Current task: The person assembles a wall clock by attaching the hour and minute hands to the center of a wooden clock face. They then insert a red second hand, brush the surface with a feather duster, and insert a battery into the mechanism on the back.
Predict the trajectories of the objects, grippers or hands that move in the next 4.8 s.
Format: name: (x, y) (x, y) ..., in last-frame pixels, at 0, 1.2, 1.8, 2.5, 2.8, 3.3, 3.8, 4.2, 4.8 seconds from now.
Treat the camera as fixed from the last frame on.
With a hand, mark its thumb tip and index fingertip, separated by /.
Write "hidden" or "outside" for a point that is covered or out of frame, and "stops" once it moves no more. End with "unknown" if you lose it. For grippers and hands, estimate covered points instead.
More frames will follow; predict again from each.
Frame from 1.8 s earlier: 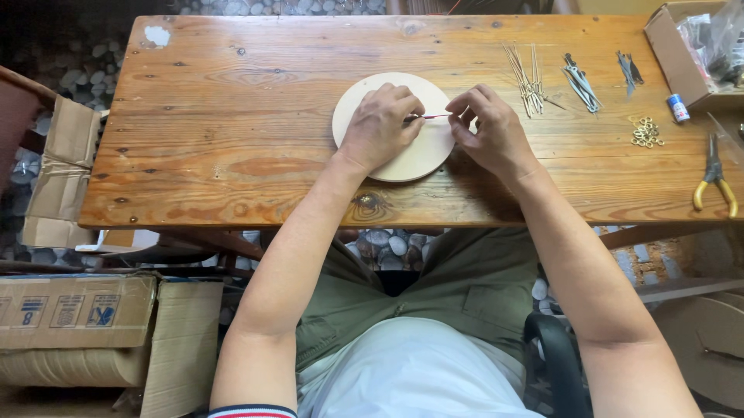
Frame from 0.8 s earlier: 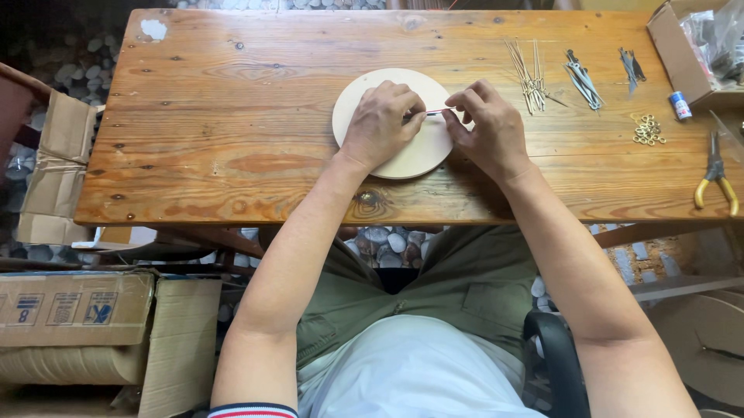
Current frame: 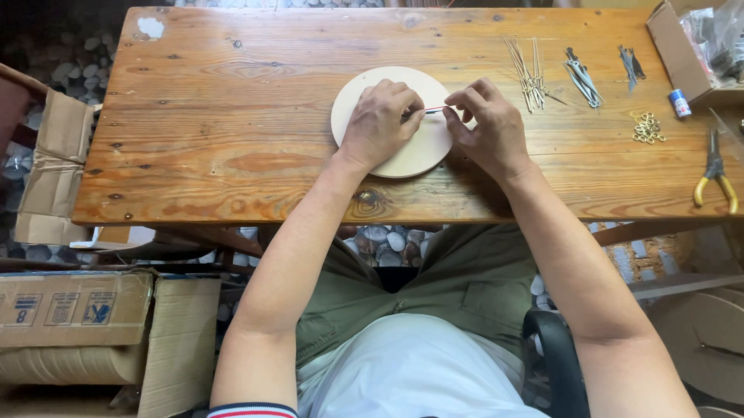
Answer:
round wooden clock: (392, 121) (392, 121) (392, 121) (392, 121) (392, 121) (392, 121) (396, 114) (399, 111) (400, 107)
red second hand: (434, 108) (430, 107) (430, 105) (426, 110) (426, 110) (410, 113) (411, 101) (414, 96) (415, 92)
left hand: (425, 119)/(423, 118) (422, 115)/(419, 117) (419, 117)/(415, 119) (420, 121)/(416, 120) (419, 121)/(416, 119) (399, 142)/(374, 95) (375, 170)/(324, 87) (371, 156)/(323, 86) (369, 146)/(325, 81)
right hand: (448, 117)/(450, 110) (448, 117)/(449, 113) (449, 112)/(451, 109) (458, 126)/(463, 107) (456, 129)/(462, 110) (458, 129)/(462, 108) (461, 117)/(456, 107) (472, 111)/(465, 105) (471, 108)/(461, 103)

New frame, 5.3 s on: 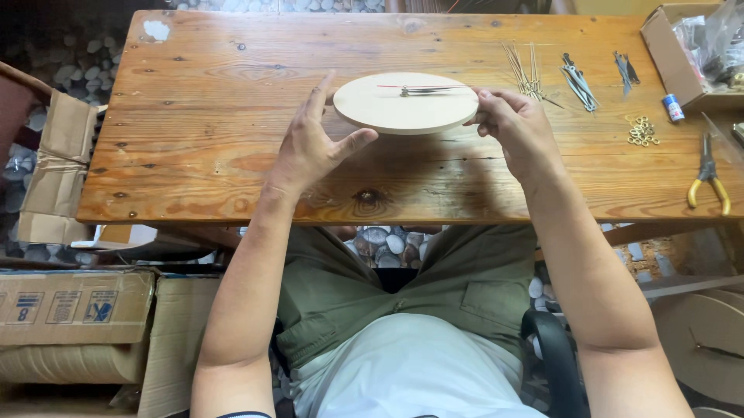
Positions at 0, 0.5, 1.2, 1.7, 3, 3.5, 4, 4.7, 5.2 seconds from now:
round wooden clock: (406, 102) (413, 58) (422, 51) (420, 50) (405, 132) stops
red second hand: (421, 87) (437, 35) (445, 25) (444, 25) (422, 125) (422, 125) (417, 124) stops
left hand: (374, 143)/(331, 77) (372, 122)/(312, 30) (377, 117)/(316, 18) (378, 114)/(314, 15) (379, 198)/(358, 114) (388, 138)/(392, 126) (391, 135)/(392, 130) stops
right hand: (481, 103)/(469, 99) (513, 39)/(503, 53) (526, 18)/(515, 40) (534, 20)/(509, 34) (472, 137)/(468, 126) (475, 137)/(467, 127) (425, 143)/(413, 131) (418, 149)/(406, 133) (417, 149)/(406, 135)

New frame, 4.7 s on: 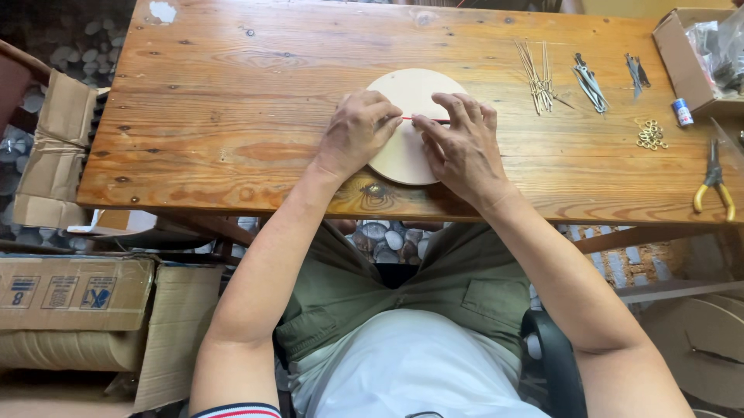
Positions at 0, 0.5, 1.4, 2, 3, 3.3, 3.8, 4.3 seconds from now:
round wooden clock: (415, 125) (415, 125) (415, 125) (415, 125) (436, 80) (458, 67) (465, 61) (465, 61)
red second hand: (425, 120) (426, 119) (426, 118) (432, 118) (455, 59) (480, 40) (487, 32) (487, 33)
left hand: (401, 127)/(402, 124) (400, 127)/(401, 125) (400, 130)/(401, 128) (382, 127)/(388, 113) (373, 107)/(347, 64) (382, 101)/(354, 56) (381, 92)/(354, 48) (378, 91)/(354, 47)
right hand: (428, 144)/(416, 127) (427, 144)/(417, 129) (428, 145)/(416, 128) (464, 123)/(457, 100) (529, 90)/(513, 85) (571, 75)/(549, 63) (588, 68)/(563, 58) (589, 69)/(565, 57)

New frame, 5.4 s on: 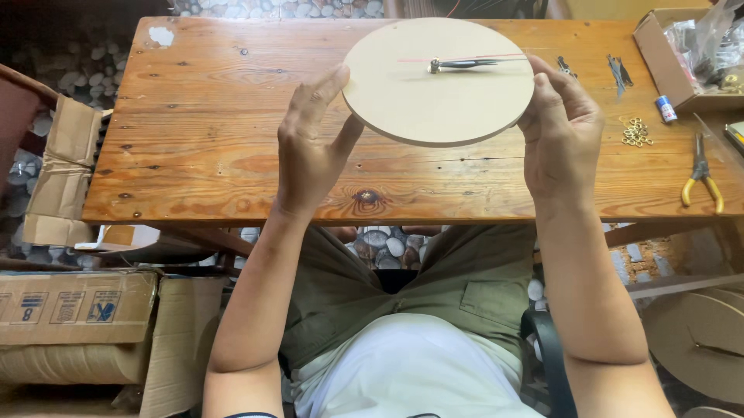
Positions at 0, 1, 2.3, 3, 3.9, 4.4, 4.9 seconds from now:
round wooden clock: (438, 81) (439, 101) (425, 103) (423, 102) (422, 103) (422, 103) (428, 107)
blue and white battery: (666, 109) (666, 109) (668, 108) (662, 80) (526, 114) (470, 120) (441, 121)
left hand: (364, 121)/(346, 80) (389, 146)/(385, 132) (388, 160)/(383, 178) (389, 161)/(384, 175) (394, 160)/(389, 175) (396, 162)/(393, 171) (400, 169)/(395, 175)
right hand: (541, 86)/(530, 69) (518, 85)/(513, 66) (679, 100)/(687, 95) (658, 90)/(675, 68) (536, 123)/(541, 93) (472, 132)/(488, 104) (446, 127)/(462, 97)

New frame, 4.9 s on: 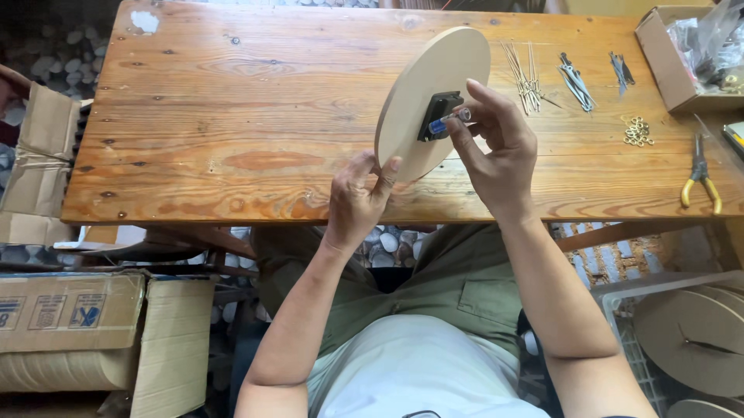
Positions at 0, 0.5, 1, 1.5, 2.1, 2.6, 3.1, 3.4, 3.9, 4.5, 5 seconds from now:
blue and white battery: (449, 121) (440, 125) (435, 125) (433, 127) (441, 126) stops
left hand: (402, 169)/(396, 175) (401, 169)/(396, 162) (398, 171)/(390, 148) (397, 169)/(392, 139) (411, 151)/(406, 136) (421, 152)/(412, 139) stops
right hand: (450, 125)/(469, 95) (442, 125)/(454, 109) (437, 123)/(445, 107) (436, 129)/(449, 110) (443, 140)/(457, 113) (451, 137)/(460, 114) (460, 128)/(465, 121) (459, 129)/(462, 130) (458, 129)/(457, 132) (455, 127)/(459, 130) (454, 127)/(465, 126)

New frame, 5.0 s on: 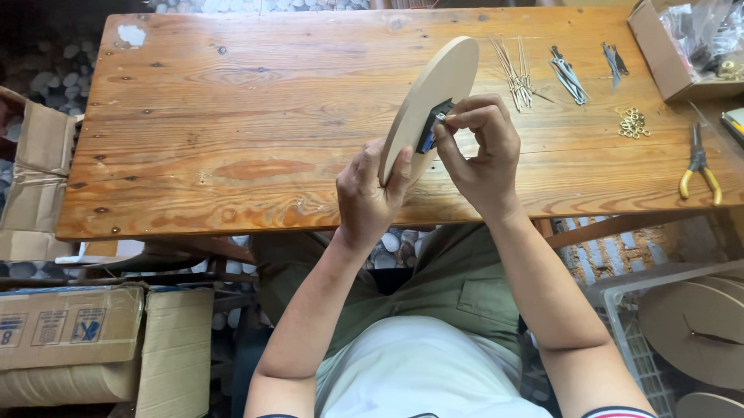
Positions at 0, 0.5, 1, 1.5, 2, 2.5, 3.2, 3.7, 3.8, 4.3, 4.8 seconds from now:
round wooden clock: (428, 113) (428, 115) (432, 116) (432, 116) (428, 116) (427, 119) (420, 78) (408, 93) (408, 93) (405, 96) (411, 89)
red second hand: hidden hidden hidden hidden hidden (444, 105) (439, 60) (427, 77) (426, 79) (424, 81) (431, 82)
left hand: (409, 158)/(400, 149) (409, 161)/(399, 154) (413, 166)/(404, 158) (414, 165)/(406, 157) (411, 166)/(403, 157) (409, 180)/(415, 166) (389, 125)/(400, 110) (383, 132)/(375, 123) (384, 133)/(375, 124) (383, 133)/(375, 125) (390, 140)/(378, 134)
right hand: (441, 130)/(451, 128) (450, 122)/(453, 123) (450, 124)/(461, 108) (445, 128)/(458, 110) (451, 125)/(456, 111) (522, 103)/(467, 89) (505, 95)/(460, 63) (482, 114)/(447, 77) (481, 115)/(446, 78) (479, 117)/(445, 80) (476, 120)/(455, 80)

